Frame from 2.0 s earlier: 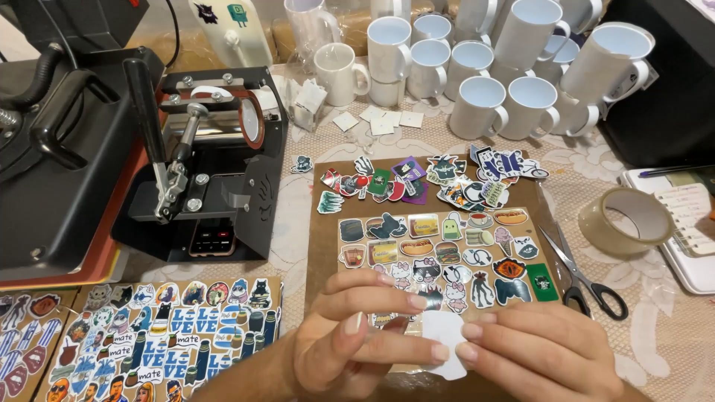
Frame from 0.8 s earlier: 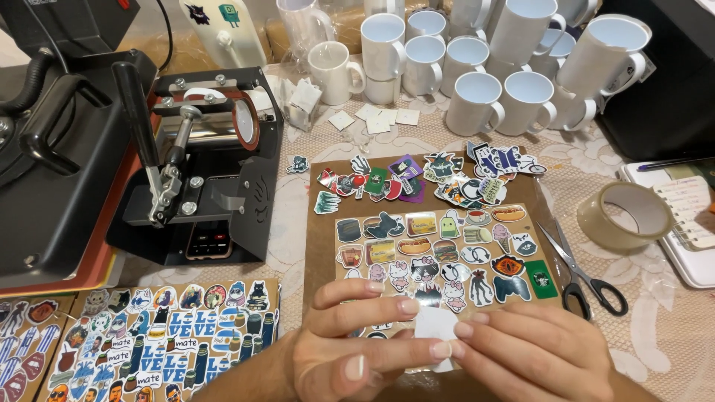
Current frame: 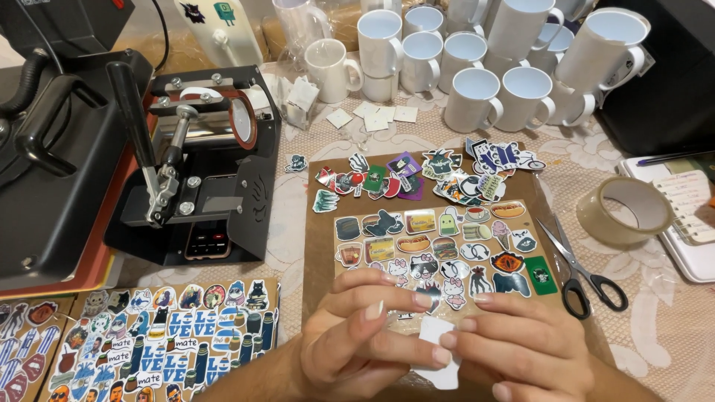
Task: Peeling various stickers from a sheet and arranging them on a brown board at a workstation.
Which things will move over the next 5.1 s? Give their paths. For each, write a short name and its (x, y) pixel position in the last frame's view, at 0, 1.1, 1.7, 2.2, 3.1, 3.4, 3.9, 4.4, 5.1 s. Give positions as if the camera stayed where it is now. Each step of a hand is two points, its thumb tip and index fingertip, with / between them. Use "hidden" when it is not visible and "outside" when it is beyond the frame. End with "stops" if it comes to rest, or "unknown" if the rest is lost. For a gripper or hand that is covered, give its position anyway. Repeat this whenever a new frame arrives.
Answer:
gray cartoon character sticker: (439, 352) (349, 373) (354, 373) (357, 371) (349, 353) (349, 353) (352, 346) (348, 348) hidden
left hand: (426, 357)/(378, 310) (344, 373)/(303, 304) (352, 373)/(315, 313) (353, 373)/(314, 313) (347, 358)/(296, 298) (344, 351)/(294, 291) (343, 352)/(297, 291) (357, 376)/(330, 321) (362, 398)/(384, 343)
right hand: (504, 384)/(472, 344) (367, 317)/(365, 305) (364, 318)/(360, 302) (365, 308)/(376, 310) (358, 309)/(359, 278) (379, 311)/(396, 308) (378, 370)/(360, 353) (382, 364)/(360, 358) (409, 361)/(399, 338)

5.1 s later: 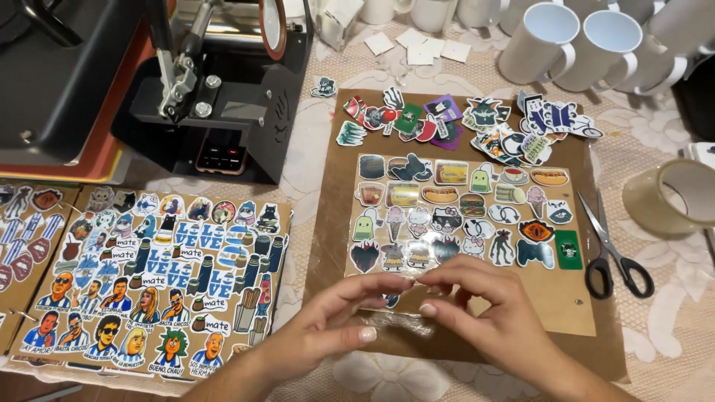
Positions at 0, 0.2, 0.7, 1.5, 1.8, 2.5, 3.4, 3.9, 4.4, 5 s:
black-handled scissors: (608, 248) (608, 248) (608, 248) (600, 231) (601, 245) (498, 334) (497, 332) (501, 298) (539, 291) (627, 255)
small piece of clear tape: (411, 285) (412, 290) (424, 304) (435, 295) (439, 289) (466, 287) (472, 298) hidden hidden hidden
left hand: (374, 334)/(402, 285) (379, 341)/(406, 288) (409, 324)/(397, 247) (435, 301)/(435, 295) (436, 293)/(437, 288) (460, 295)/(462, 289) (469, 302)/(471, 296) (454, 290)/(452, 276) (445, 289)/(448, 273) (359, 210)/(363, 185)
right hand: (423, 307)/(416, 284) (419, 303)/(416, 293) (433, 305)/(436, 310) (590, 262)/(606, 228) (608, 278)/(610, 246) (505, 387)/(495, 369) (458, 358)/(470, 347) (506, 308)/(496, 299) (525, 311)/(530, 274) (547, 172)/(557, 173)

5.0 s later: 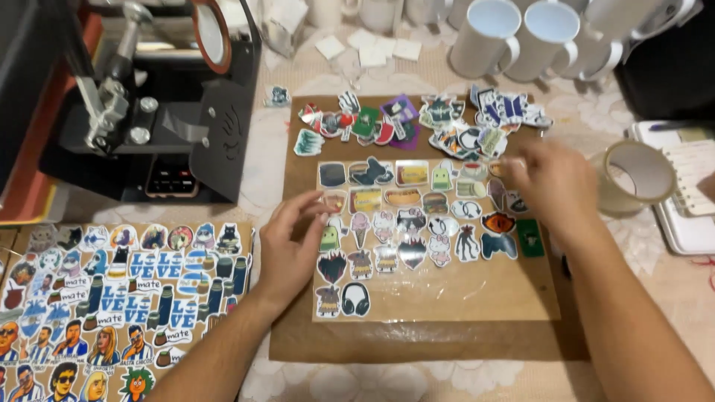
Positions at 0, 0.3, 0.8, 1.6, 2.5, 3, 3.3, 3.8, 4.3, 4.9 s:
Stranger Things text sticker: (492, 142) (484, 138) (477, 207) (456, 288) (458, 298) (419, 292) (409, 270) (382, 291) stops
left hand: (324, 223)/(325, 197) (319, 222)/(316, 195) (329, 239)/(321, 218) (443, 355)/(458, 348) (419, 316)/(409, 287) (393, 276)/(353, 177) (372, 281)/(354, 191) (342, 305)/(381, 257) (355, 309)/(382, 269) (366, 306)/(389, 261)
right hand: (506, 165)/(516, 165) (484, 138)/(495, 138) (498, 209)/(471, 197) (465, 297)/(445, 263) (459, 285)/(422, 266) (437, 286)/(431, 275) (429, 265)/(430, 258) (404, 289)/(408, 288) (402, 288)/(405, 285) (400, 289)/(405, 281)

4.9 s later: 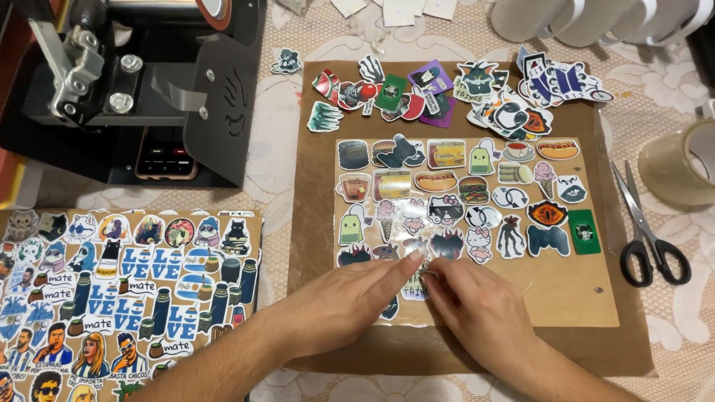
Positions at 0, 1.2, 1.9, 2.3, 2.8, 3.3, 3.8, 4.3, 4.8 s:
teal forest sticker: (325, 117) (325, 117) (325, 117) (325, 117) (322, 119) (388, 167) (463, 376) (464, 375) (463, 351)
green rectangular sticker: (391, 94) (391, 94) (389, 80) (406, 72) (415, 57) stops
left hand: (394, 303)/(426, 252) (373, 262)/(377, 256) (357, 240)/(369, 228) (357, 237)/(369, 223) (354, 232)/(366, 218) (347, 242)/(342, 223) (407, 367)/(439, 377) (415, 363)/(450, 368) (427, 339)/(443, 330)
right hand: (429, 281)/(435, 273) (484, 163)/(482, 147) (392, 92)/(403, 88) (389, 97)/(407, 63) (343, 112)/(304, 114) (409, 150)/(408, 158) (465, 336)/(465, 332) (463, 335)/(466, 334) (462, 313)/(455, 305)

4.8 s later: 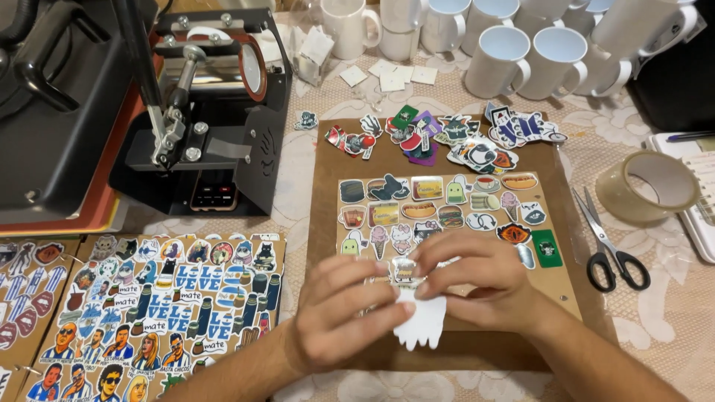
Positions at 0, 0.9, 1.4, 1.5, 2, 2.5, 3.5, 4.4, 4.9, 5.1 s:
teal forest sticker: (421, 318) (447, 314) (440, 318) (438, 319) (437, 317) (438, 317) (440, 342) (396, 187) (414, 202) (413, 200)
left hand: (397, 312)/(409, 307) (404, 314)/(400, 311) (391, 309)/(393, 308) (391, 324)/(406, 315) (401, 327)/(414, 321) (399, 328)/(410, 320) (381, 275)/(386, 259) (395, 217)/(390, 179) (381, 300)/(398, 198) (382, 301)/(400, 198)
right hand: (425, 296)/(421, 292) (460, 317)/(454, 303) (449, 317)/(452, 297) (446, 317)/(450, 296) (446, 318)/(450, 292) (450, 315)/(453, 294) (445, 337)/(444, 322) (417, 257)/(417, 241) (410, 278)/(415, 258) (411, 276)/(413, 263)

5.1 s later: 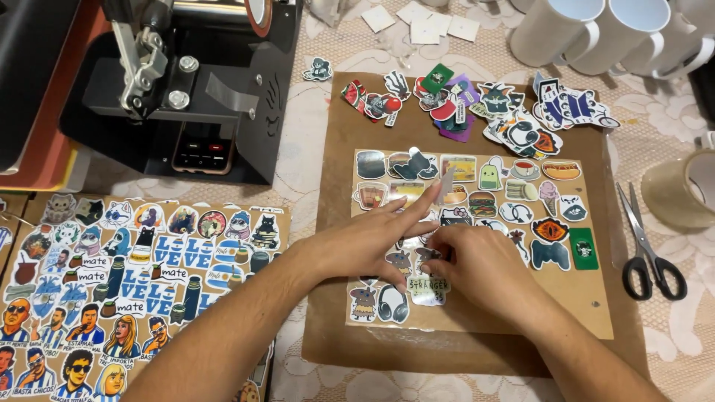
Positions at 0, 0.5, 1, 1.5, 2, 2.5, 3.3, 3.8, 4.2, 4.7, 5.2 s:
Stranger Things text sticker: (428, 289) (428, 289) (428, 289) (425, 286) (422, 288) (425, 291) (429, 274) stops
teal forest sticker: (445, 183) (445, 182) (445, 185) (444, 196) (441, 193) (442, 197) (444, 199) (457, 228) (435, 289) (424, 304) (423, 302)
left hand: (402, 296)/(435, 181) (402, 296)/(436, 182) (402, 297)/(434, 181) (409, 265)/(445, 191) (407, 268)/(444, 191) (407, 268)/(445, 194) (415, 275)/(452, 195) (422, 265)/(451, 223) (431, 282)/(445, 229) (395, 365)/(409, 323) (399, 373)/(407, 320)
right hand: (432, 268)/(434, 253) (431, 258)/(432, 253) (427, 255)/(441, 227) (425, 300)/(438, 275) (431, 283)/(432, 283) (433, 287)/(438, 285) (438, 280)/(447, 249) (471, 239)/(474, 228) (446, 299)/(451, 275) (429, 309)/(449, 310) (428, 311)/(449, 316)

